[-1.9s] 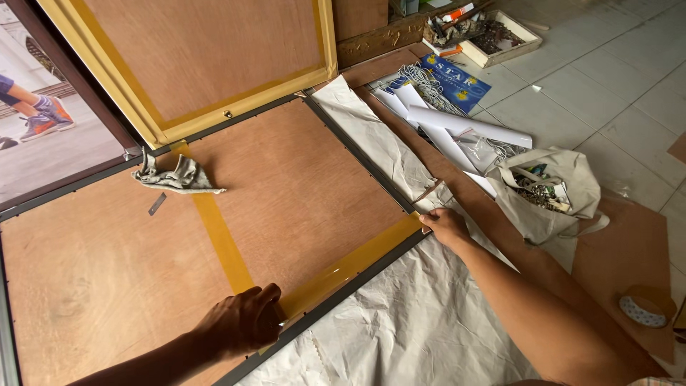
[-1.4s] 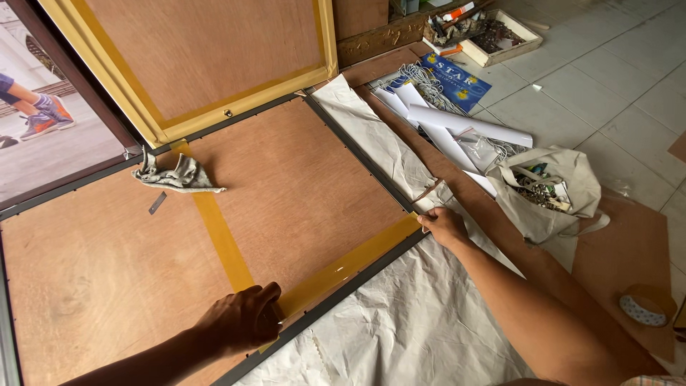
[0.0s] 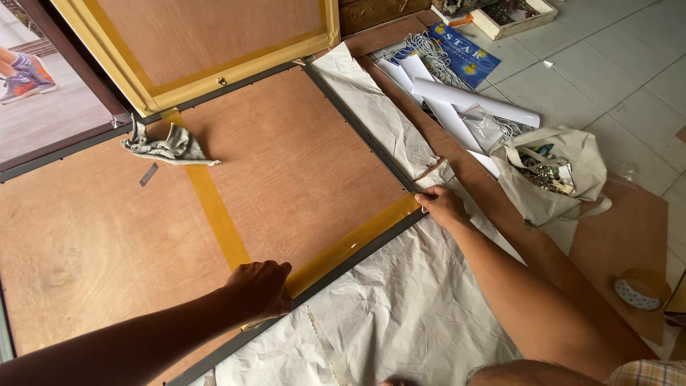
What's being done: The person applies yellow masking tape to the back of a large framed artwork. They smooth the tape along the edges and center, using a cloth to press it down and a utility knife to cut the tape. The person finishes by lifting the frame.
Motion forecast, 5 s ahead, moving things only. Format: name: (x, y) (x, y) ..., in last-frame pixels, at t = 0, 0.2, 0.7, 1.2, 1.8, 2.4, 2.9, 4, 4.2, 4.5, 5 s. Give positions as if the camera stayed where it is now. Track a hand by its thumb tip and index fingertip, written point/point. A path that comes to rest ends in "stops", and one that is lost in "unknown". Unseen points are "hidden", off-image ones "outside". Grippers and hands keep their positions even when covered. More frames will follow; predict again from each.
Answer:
yellow tape roll with white core: (263, 315) (261, 310) (264, 310) (264, 307) (264, 307) (260, 314) (266, 290) (262, 301) (266, 299) (266, 310) (265, 308)
left hand: (287, 300)/(279, 286) (285, 297)/(279, 280) (293, 298)/(282, 283) (293, 296)/(284, 282) (297, 296)/(285, 283) (292, 300)/(277, 278) (268, 310)/(266, 281) (263, 318)/(263, 290) (267, 304)/(274, 284) (282, 299)/(287, 271) (291, 293)/(291, 270)
right hand: (416, 195)/(420, 199) (416, 194)/(420, 198) (417, 196)/(422, 193) (409, 199)/(419, 181) (379, 246)/(382, 213) (394, 218)/(401, 196) (405, 210)/(405, 195) (409, 192)/(417, 182) (369, 214)/(371, 195) (320, 259)/(313, 238) (326, 291)/(323, 256)

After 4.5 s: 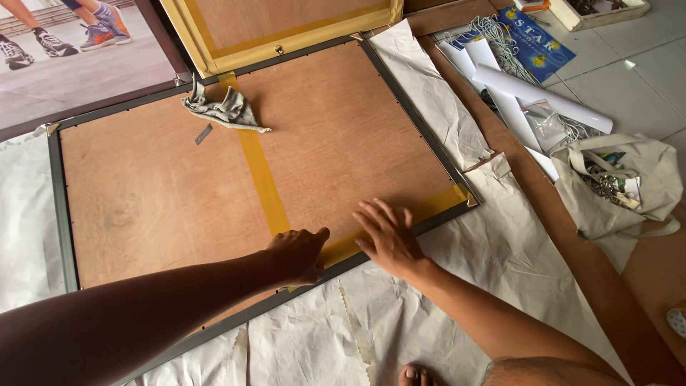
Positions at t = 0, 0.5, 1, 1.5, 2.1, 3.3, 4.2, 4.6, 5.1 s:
yellow tape roll with white core: (300, 277) (299, 275) (176, 323) outside outside outside outside outside outside
left hand: (317, 269)/(324, 243) (326, 264)/(327, 243) (169, 329)/(183, 300) outside/(38, 377) outside/(13, 385) outside/(32, 372) outside/(62, 364) outside/(62, 361) (127, 270)/(118, 254)
right hand: (358, 236)/(353, 215) (358, 268)/(360, 234) (322, 303)/(311, 253) (162, 294)/(139, 255) outside/(63, 375) (94, 385)/(65, 384) (109, 385)/(79, 379) outside/(56, 383) (179, 227)/(178, 197)

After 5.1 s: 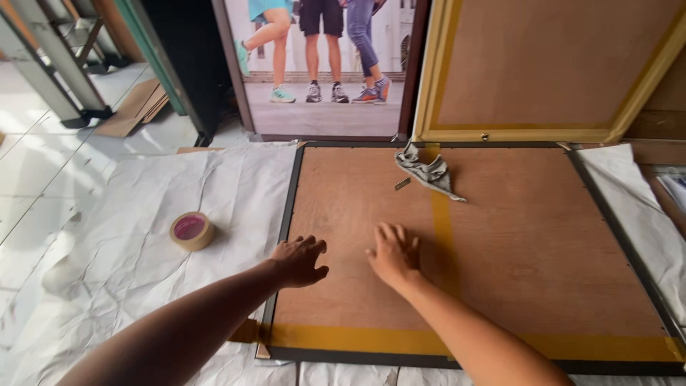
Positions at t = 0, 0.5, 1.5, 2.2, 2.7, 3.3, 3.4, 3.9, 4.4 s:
yellow tape roll with white core: (245, 331) hidden hidden (240, 323) (227, 324) (233, 314) (232, 315) (262, 281) (340, 219)
utility knife blade: (402, 184) (402, 184) (400, 184) (300, 279) (270, 321) (267, 327) (266, 328) (287, 296) (353, 243)
left hand: (328, 269)/(322, 254) (389, 247)/(389, 223) (379, 261)/(384, 231) (278, 327)/(254, 309) (248, 338)/(244, 318) (259, 324)/(258, 305) (258, 323)/(256, 307) (278, 283)/(278, 276) (340, 237)/(342, 231)
right hand: (367, 252)/(374, 228) (403, 210)/(396, 193) (404, 190)/(402, 187) (301, 290)/(304, 287) (274, 332)/(273, 343) (270, 335)/(272, 337) (271, 335)/(272, 340) (297, 301)/(298, 310) (397, 199)/(401, 198)

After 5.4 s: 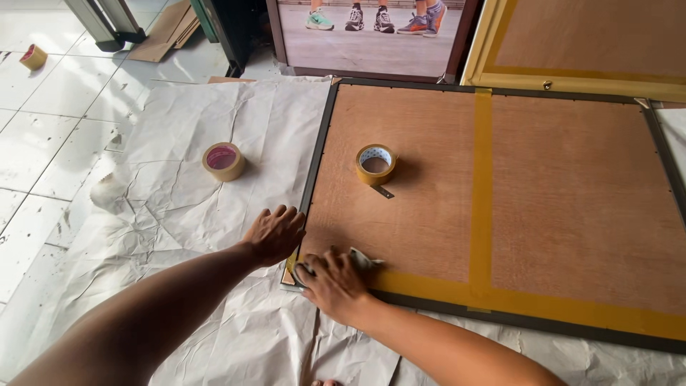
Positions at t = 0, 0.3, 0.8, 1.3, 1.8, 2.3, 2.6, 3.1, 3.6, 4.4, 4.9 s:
tan tape roll with purple core: (223, 161) (223, 161) (223, 161) (223, 161) (223, 161) (223, 161) (223, 161) (223, 161) (223, 161) (228, 175) (470, 206)
crumpled grey cloth: (345, 265) (403, 281) (511, 314) (334, 268) (541, 315) (566, 313) outside (666, 336) (380, 258) (348, 196) (348, 196)
left hand: (304, 233)/(298, 224) (363, 270)/(360, 257) (432, 279)/(447, 263) (299, 249)/(303, 224) (442, 307)/(473, 290) (486, 320)/(519, 295) (488, 329)/(537, 306) (485, 330)/(513, 319) (319, 262)/(329, 244) (248, 181)/(240, 183) (453, 230)/(449, 225)
right hand: (304, 293)/(299, 265) (358, 313)/(354, 274) (462, 330)/(471, 299) (281, 310)/(293, 259) (491, 330)/(505, 299) (522, 326)/(535, 299) (663, 318)/(683, 313) (640, 337)/(640, 326) (358, 285)/(354, 266) (372, 220)/(371, 201) (470, 227)/(469, 177)

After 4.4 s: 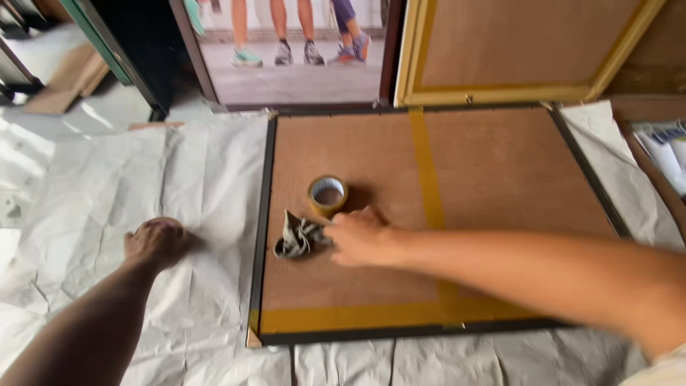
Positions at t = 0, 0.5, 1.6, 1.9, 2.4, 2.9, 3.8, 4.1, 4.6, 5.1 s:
tan tape roll with purple core: (164, 233) (433, 232) (517, 239) (500, 254) (485, 251) (495, 246) (491, 254) (520, 271) (546, 301) (547, 323)
left hand: (190, 235)/(181, 238) (418, 257)/(412, 251) (509, 266)/(514, 245) (501, 265)/(502, 247) (480, 270)/(489, 251) (499, 263)/(504, 247) (493, 263)/(485, 258) (511, 265)/(497, 260) (517, 315)/(547, 289) (540, 338)/(549, 322)
right hand: (335, 257)/(330, 236) (434, 253)/(422, 200) (512, 201)/(484, 249) (493, 230)/(480, 221) (493, 265)/(491, 227) (503, 254)/(499, 214) (506, 247)/(506, 233) (533, 257)/(528, 254) (644, 267)/(644, 265) (650, 310)/(661, 290)

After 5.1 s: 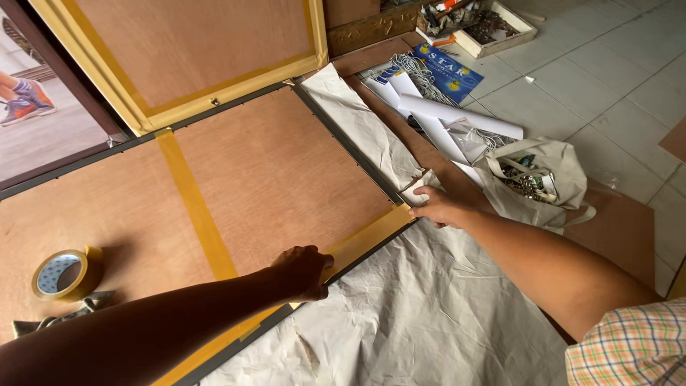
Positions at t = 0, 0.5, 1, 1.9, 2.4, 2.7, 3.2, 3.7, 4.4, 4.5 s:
left hand: (319, 289)/(329, 269) (332, 289)/(331, 272) (332, 289)/(329, 271) (335, 289)/(325, 276) (335, 292)/(321, 280) (332, 289)/(321, 280) (329, 289)/(321, 279) stops
right hand: (409, 213)/(414, 194) (406, 215)/(410, 213) (405, 215)/(411, 209) (406, 217)/(409, 210) (405, 207)/(413, 207) (403, 207)/(413, 207) (365, 233)/(365, 230) (363, 246)/(360, 240) (370, 260)/(348, 238) (366, 275)/(342, 251)

